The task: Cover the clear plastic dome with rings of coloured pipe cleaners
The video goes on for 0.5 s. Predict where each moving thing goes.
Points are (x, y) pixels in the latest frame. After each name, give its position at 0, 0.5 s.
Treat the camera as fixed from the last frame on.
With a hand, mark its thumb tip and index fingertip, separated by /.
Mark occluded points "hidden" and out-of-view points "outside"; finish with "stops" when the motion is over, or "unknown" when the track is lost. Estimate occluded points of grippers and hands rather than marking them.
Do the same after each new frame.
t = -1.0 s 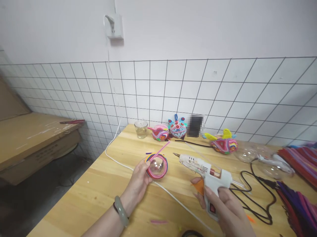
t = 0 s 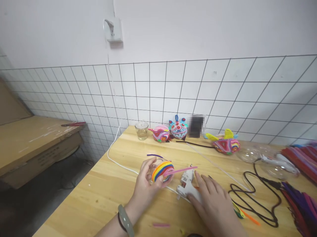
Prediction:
clear plastic dome with coloured pipe cleaner rings: (161, 172) (169, 180)
left hand: (163, 175)/(158, 159) (169, 187)/(165, 165)
right hand: (193, 191)/(193, 174) (196, 207)/(188, 202)

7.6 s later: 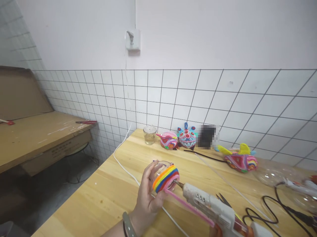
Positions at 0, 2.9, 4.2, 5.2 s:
clear plastic dome with coloured pipe cleaner rings: (165, 178) (178, 197) (184, 204) (184, 202)
left hand: (164, 188)/(156, 164) (174, 206)/(174, 179) (185, 210)/(178, 185) (186, 211)/(179, 184)

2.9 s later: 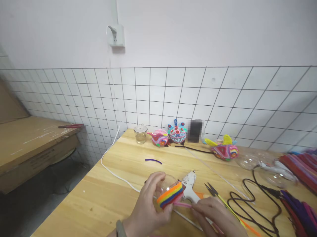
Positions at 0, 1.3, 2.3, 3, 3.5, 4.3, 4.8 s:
clear plastic dome with coloured pipe cleaner rings: (169, 193) (175, 199) (174, 197) (175, 199) (176, 201) (179, 203) (177, 204)
left hand: (166, 202)/(165, 176) (176, 204)/(169, 181) (176, 205)/(170, 180) (175, 205)/(172, 182) (171, 196)/(171, 183) (170, 196)/(174, 181) (183, 210)/(177, 189)
right hand: (194, 212)/(190, 207) (189, 201)/(189, 212) unknown

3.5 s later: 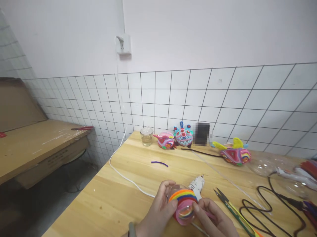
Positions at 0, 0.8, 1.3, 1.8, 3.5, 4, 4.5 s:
clear plastic dome with coloured pipe cleaner rings: (182, 204) (186, 207) (184, 207) (183, 207) (172, 187) (163, 177) (159, 176)
left hand: (177, 198)/(177, 186) (177, 199)/(181, 184) (190, 214)/(184, 192) (190, 212)/(183, 194) (175, 191)/(166, 175) (163, 178)/(153, 167) (160, 175)/(152, 166)

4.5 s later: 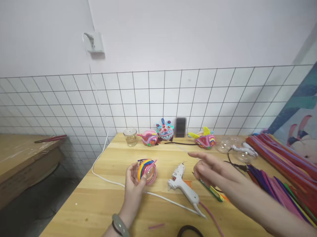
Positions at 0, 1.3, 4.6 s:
clear plastic dome with coloured pipe cleaner rings: (146, 172) (163, 186) (157, 176)
white hot glue gun: (181, 183) (189, 167) hidden
left hand: (147, 170)/(139, 164) (159, 180)/(158, 173) (151, 172)/(150, 167)
right hand: (199, 186)/(191, 175) (182, 179)/(187, 173) unknown

